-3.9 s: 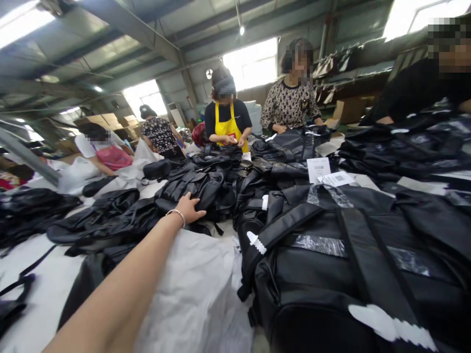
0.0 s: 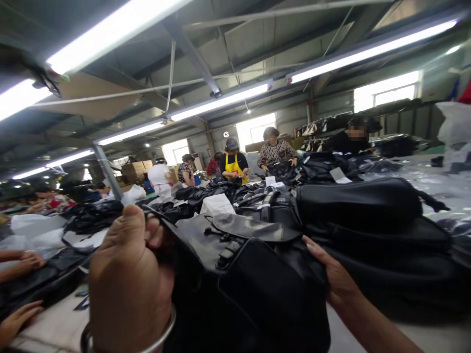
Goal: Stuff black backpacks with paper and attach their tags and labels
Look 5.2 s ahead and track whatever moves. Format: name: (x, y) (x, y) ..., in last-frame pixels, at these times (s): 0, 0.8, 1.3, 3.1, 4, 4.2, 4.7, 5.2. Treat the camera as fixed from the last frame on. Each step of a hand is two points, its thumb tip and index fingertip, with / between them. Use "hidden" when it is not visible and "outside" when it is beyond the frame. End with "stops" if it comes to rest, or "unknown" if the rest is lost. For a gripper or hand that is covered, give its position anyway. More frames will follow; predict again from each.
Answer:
black leather backpack with front pockets: (247, 279) (238, 315) (254, 335) (264, 280) stops
crumpled white stuffing paper: (217, 206) (217, 206) (217, 206) (199, 237) (197, 219) (206, 232) (226, 243) (244, 252)
right hand: (303, 249)/(300, 239) (296, 320)/(308, 308) (317, 314)/(311, 307) (229, 226)/(236, 213) (195, 219)/(199, 208) (200, 228)/(199, 221) (228, 248)/(226, 231) (233, 233)/(235, 227)

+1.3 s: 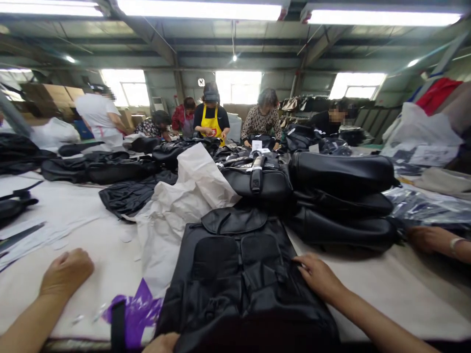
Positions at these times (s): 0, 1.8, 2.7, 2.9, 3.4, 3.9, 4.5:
black leather backpack with front pockets: (239, 284) (256, 239) stops
crumpled white stuffing paper: (185, 198) (182, 198) (180, 173) (199, 187) (239, 203) (263, 215) (247, 199)
right hand: (300, 263)/(293, 257) (218, 185)/(225, 172) (177, 172)/(182, 157) (197, 181)/(189, 173) (250, 209)/(238, 188) (252, 191)/(247, 185) (256, 221)/(241, 212)

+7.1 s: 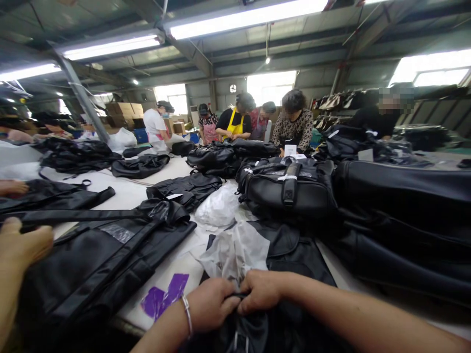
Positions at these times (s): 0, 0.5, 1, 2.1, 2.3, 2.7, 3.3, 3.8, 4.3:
black leather backpack with front pockets: (269, 316) (275, 309) (266, 271) (258, 319) (259, 319) (259, 320) (245, 318) (254, 319) (261, 319)
crumpled white stuffing paper: (235, 255) (242, 249) (240, 266) (234, 277) hidden hidden hidden hidden hidden
left hand: (236, 301)/(228, 311) (230, 299)/(232, 296) unknown
right hand: (242, 315)/(252, 310) (246, 302)/(246, 295) (246, 301)/(255, 300) (246, 302)/(247, 297) (240, 297)/(249, 297) (236, 293)/(241, 294) (230, 300)/(219, 312) (237, 303)/(248, 297) (234, 294)/(247, 295)

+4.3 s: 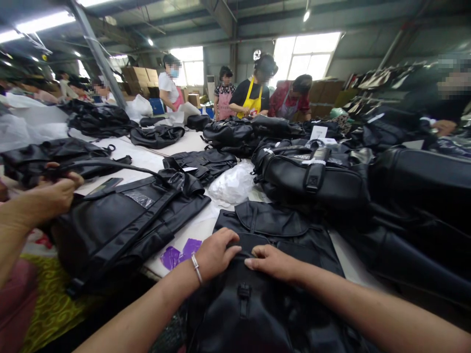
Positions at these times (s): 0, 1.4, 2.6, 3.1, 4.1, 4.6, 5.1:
black leather backpack with front pockets: (272, 291) (276, 291) (274, 305) (275, 308) (273, 308) (275, 311) (272, 313)
left hand: (240, 250)/(239, 248) (237, 309)/(236, 295) (239, 295)/(238, 294) (243, 295)/(245, 296) (247, 290)/(241, 301) (236, 300)/(242, 303) (234, 300)/(240, 304)
right hand: (246, 265)/(258, 268) (244, 240)/(251, 239) (253, 290)/(244, 289) (245, 264)/(250, 279) (247, 282)/(257, 304) (250, 297)/(262, 316) (246, 313)/(252, 316)

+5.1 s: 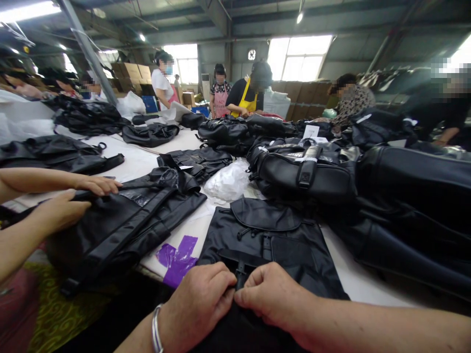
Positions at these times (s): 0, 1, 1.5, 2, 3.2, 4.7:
black leather backpack with front pockets: (265, 299) (264, 299) (267, 255) (267, 273) (268, 274) (289, 273)
right hand: (240, 300)/(247, 303) (242, 274)/(248, 282) (241, 281)/(241, 269) (243, 301)/(248, 295) (330, 273)/(332, 279) (314, 235)/(305, 240)

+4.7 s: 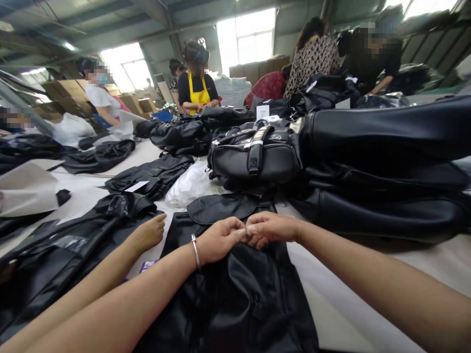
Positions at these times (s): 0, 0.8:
black leather backpack with front pockets: (228, 284) (218, 283)
left hand: (246, 232)/(245, 234) (235, 228)/(237, 227)
right hand: (250, 233)/(249, 237) (244, 261)/(238, 282)

